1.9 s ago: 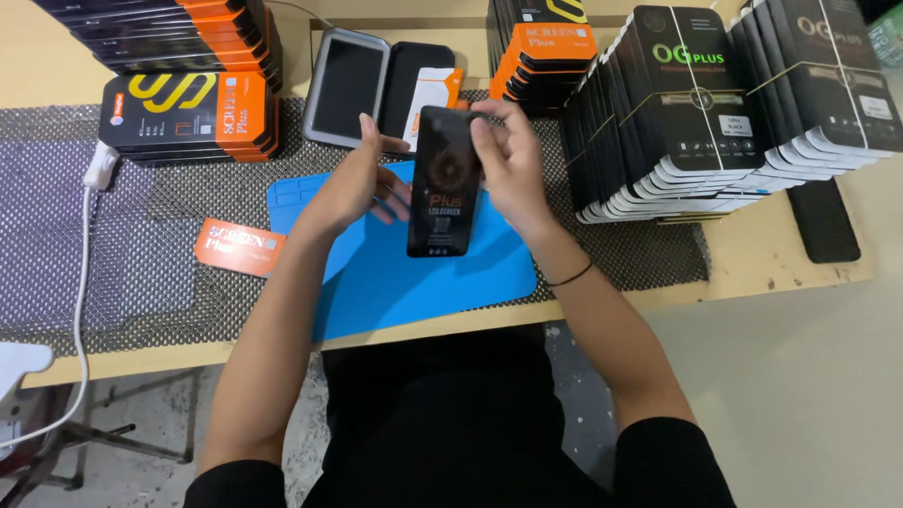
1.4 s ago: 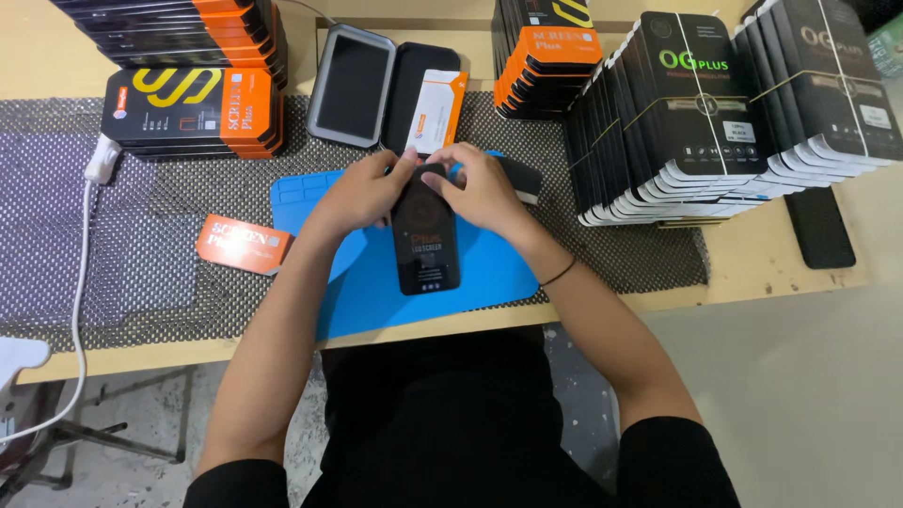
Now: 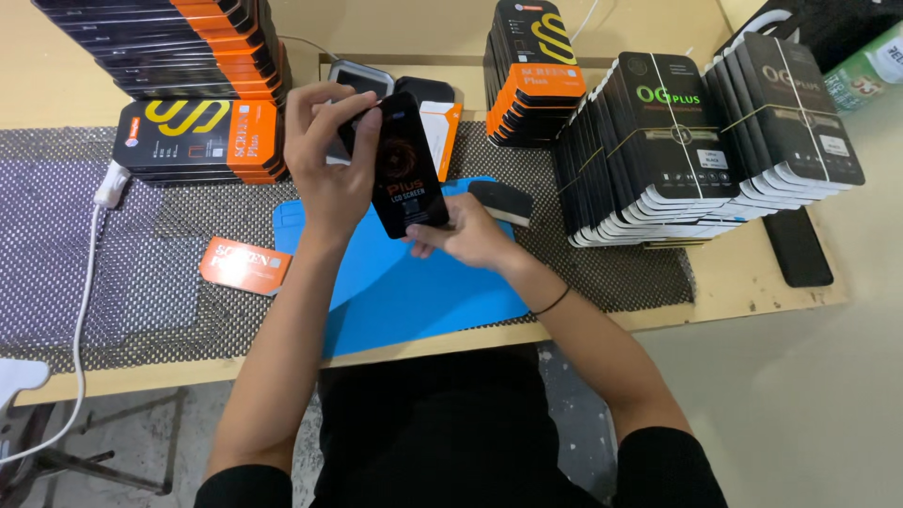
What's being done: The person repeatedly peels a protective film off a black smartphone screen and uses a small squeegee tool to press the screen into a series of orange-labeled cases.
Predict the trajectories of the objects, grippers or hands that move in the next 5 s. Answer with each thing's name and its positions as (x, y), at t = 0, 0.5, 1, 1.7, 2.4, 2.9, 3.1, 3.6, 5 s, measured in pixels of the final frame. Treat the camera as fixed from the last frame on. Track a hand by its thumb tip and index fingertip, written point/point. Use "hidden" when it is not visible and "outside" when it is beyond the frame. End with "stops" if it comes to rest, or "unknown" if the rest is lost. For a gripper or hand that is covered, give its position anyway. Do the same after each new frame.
black smartphone screen: (404, 165) (426, 185) (420, 179) (455, 76) (454, 61) (449, 62) (448, 62) (442, 70) (422, 256)
clear printed protective film: (401, 165) (433, 229) (444, 332) (470, 321) (463, 309) (462, 309) (461, 309) (458, 311) (422, 254)
left hand: (370, 109)/(372, 98) (444, 259)/(433, 267) (423, 423)/(445, 414) (396, 436)/(462, 417) (450, 445)/(455, 425) (452, 448)/(455, 431) (454, 452)/(453, 430) (437, 451)/(450, 433) (392, 265)/(351, 224)
right hand: (408, 232)/(403, 230) (417, 234)/(422, 238) (425, 283)/(430, 285) (444, 211)/(452, 218) (440, 191)/(449, 204) (432, 193)/(444, 203) (431, 192)/(441, 211) (429, 201)/(440, 210) (415, 306)/(413, 303)

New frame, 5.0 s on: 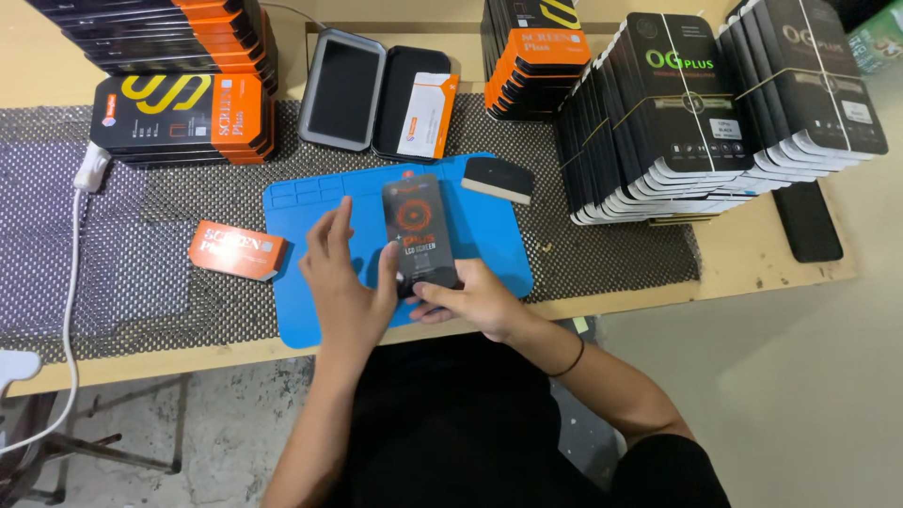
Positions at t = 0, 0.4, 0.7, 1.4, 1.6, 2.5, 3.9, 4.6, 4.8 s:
clear printed protective film: (419, 231) (417, 237) (418, 243) (417, 246) (416, 254) (475, 270) (373, 316) (415, 274) (415, 241)
left hand: (388, 244)/(343, 201) (397, 278)/(379, 248) (396, 277)/(384, 259) (484, 349)/(448, 299) (469, 334)/(449, 298) (485, 342)/(449, 302) (425, 320)/(427, 297) (462, 333)/(446, 313) (467, 331)/(445, 306)
right hand: (413, 286)/(411, 283) (423, 287)/(446, 310) (436, 252)/(462, 249) (410, 193)/(414, 191) (423, 251)/(425, 249) (532, 253)/(529, 253) (379, 330)/(393, 303) (423, 252)/(426, 252) (470, 199)/(464, 194)

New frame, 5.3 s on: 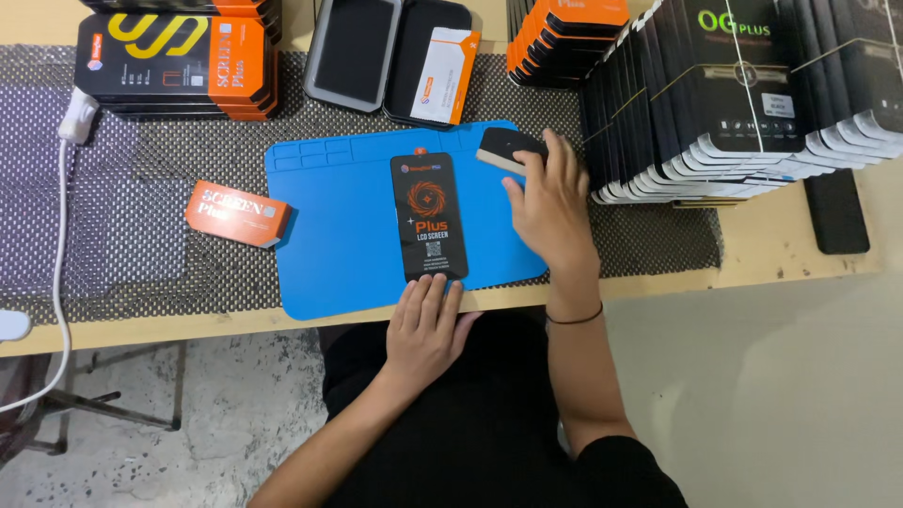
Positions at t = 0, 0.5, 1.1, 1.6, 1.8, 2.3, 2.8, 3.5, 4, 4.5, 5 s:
small black squeegee: (508, 150) (504, 174) (435, 301) (432, 294) (429, 295) (424, 291) (423, 290) (421, 282) (408, 211) (409, 166) (500, 129)
left hand: (479, 315)/(459, 286) (475, 319)/(461, 289) (434, 202)/(415, 156) (429, 160)/(418, 155) (419, 160)/(416, 146) (415, 155)/(414, 144) (424, 151)/(417, 142) (433, 143)/(421, 138) (406, 118)/(400, 120) (399, 122)/(397, 117) (430, 192)/(400, 158)
right hand: (508, 180)/(519, 157) (517, 198)/(506, 166) (482, 301)/(439, 287) (470, 301)/(435, 287) (474, 303)/(434, 285) (471, 300)/(433, 284) (470, 298)/(433, 282) (465, 287)/(433, 276) (456, 212)/(430, 208) (436, 172)/(428, 173) (508, 142)/(514, 108)

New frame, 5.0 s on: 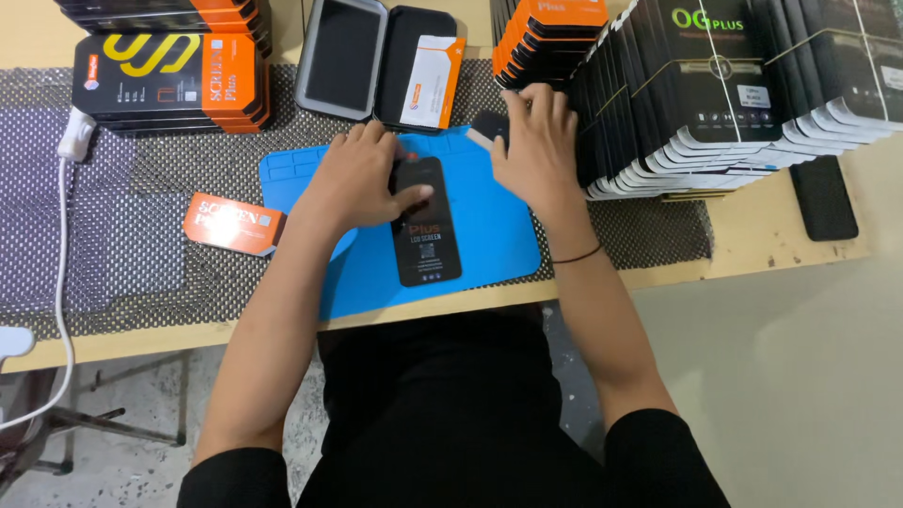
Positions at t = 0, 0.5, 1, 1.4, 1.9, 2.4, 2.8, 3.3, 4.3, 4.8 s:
black smartphone screen: (425, 222) (423, 222) (425, 222) (425, 221) (425, 228) (437, 209) (437, 181) (399, 100) (388, 35) (396, 48)
small black squeegee: (490, 131) (518, 143) stops
left hand: (424, 195)/(394, 163) (424, 212)/(398, 160) (423, 215)/(401, 151) (418, 214)/(391, 146) (422, 218)/(387, 148) (439, 193)/(407, 146) (455, 191)/(453, 137) (384, 94)/(387, 45) (419, 138)/(385, 44) (423, 132)/(384, 54)
right hand: (499, 144)/(504, 110) (438, 166)/(443, 169) (436, 172)/(439, 157) (431, 165)/(441, 161) (422, 151)/(446, 163) (450, 151)/(448, 116) (467, 113)/(467, 83) (438, 142)/(421, 134) (476, 159)/(476, 129) unknown

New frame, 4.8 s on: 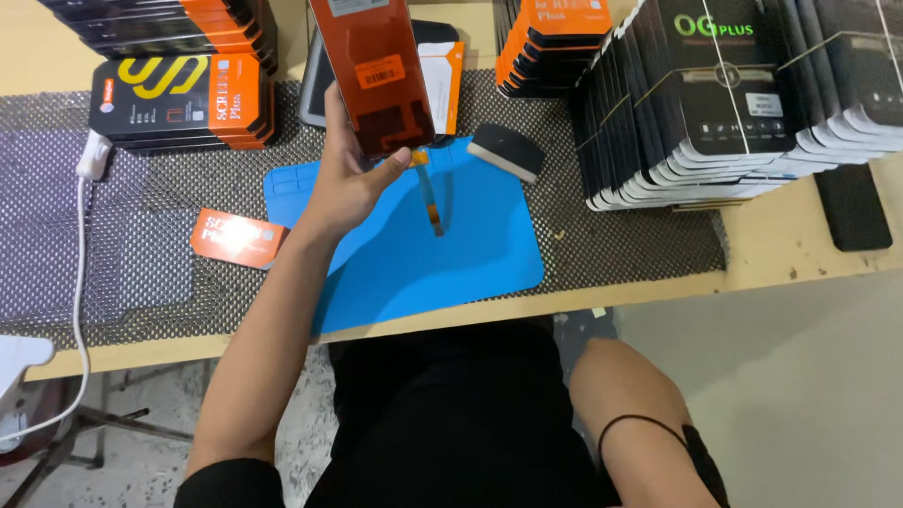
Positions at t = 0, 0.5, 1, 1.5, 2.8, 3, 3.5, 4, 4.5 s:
black smartphone screen: (374, 65) (375, 71) (371, 62) (395, 68) (310, 38) (318, 39) (346, 52) (410, 82) (470, 236)
left hand: (408, 146)/(367, 70) (408, 144)/(362, 70) (396, 143)/(369, 77) (395, 134)/(392, 78) (322, 101)/(294, 48) (328, 104)/(303, 51) (351, 112)/(338, 66) (424, 170)/(404, 96) (411, 272)/(464, 220)

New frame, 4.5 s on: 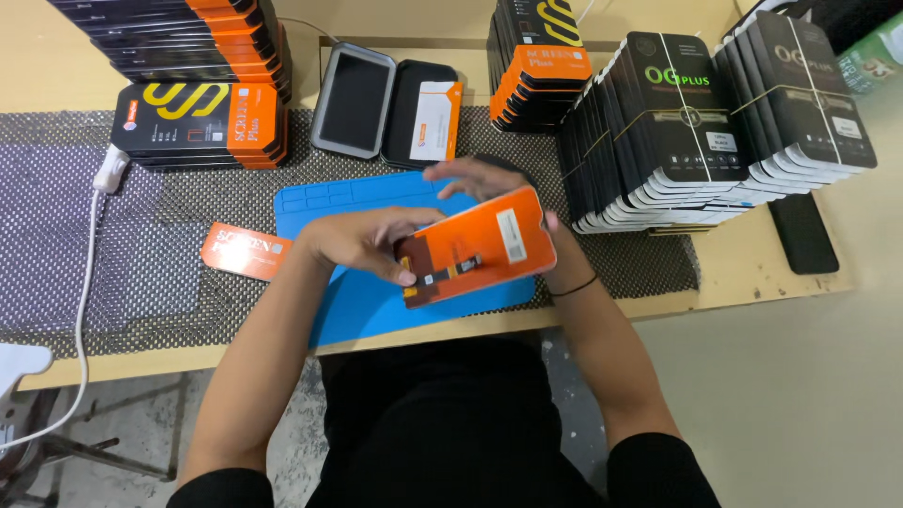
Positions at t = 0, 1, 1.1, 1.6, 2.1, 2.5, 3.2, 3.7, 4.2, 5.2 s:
black smartphone screen: (474, 247) (487, 135) (484, 138) (488, 148) (496, 153) (498, 154) (471, 143) (410, 159) (401, 173) (373, 227)
clear printed protective film: hidden (488, 134) (485, 137) (489, 147) (496, 152) (498, 153) (472, 142) (413, 158) (402, 173) hidden
hinged foam-lined tin case: (385, 107) (384, 106) (384, 106) (383, 108) (404, 137) (373, 141) (358, 203) (358, 203) (358, 203) (368, 161)
white and orange card: (436, 121) (436, 121) (436, 121) (436, 121) (436, 121) (436, 121) (395, 189) (336, 122) (361, 136) (389, 185)
left hand: (420, 279)/(469, 233) (360, 151)/(335, 137) (361, 153)/(335, 147) (348, 164)/(334, 160) (350, 172)/(338, 176) (297, 168)/(304, 126) (392, 192)/(376, 171) (349, 120)/(310, 97) (370, 140)/(340, 114) (341, 140)/(307, 114)
right hand: (529, 203)/(442, 168) (497, 138)/(488, 132) (491, 143)/(490, 136) (511, 133)/(519, 104) (518, 132)/(523, 105) (517, 132)/(520, 105) (489, 136)/(513, 107) (423, 153)/(455, 110) (421, 160)/(431, 134) (428, 170)/(421, 161)

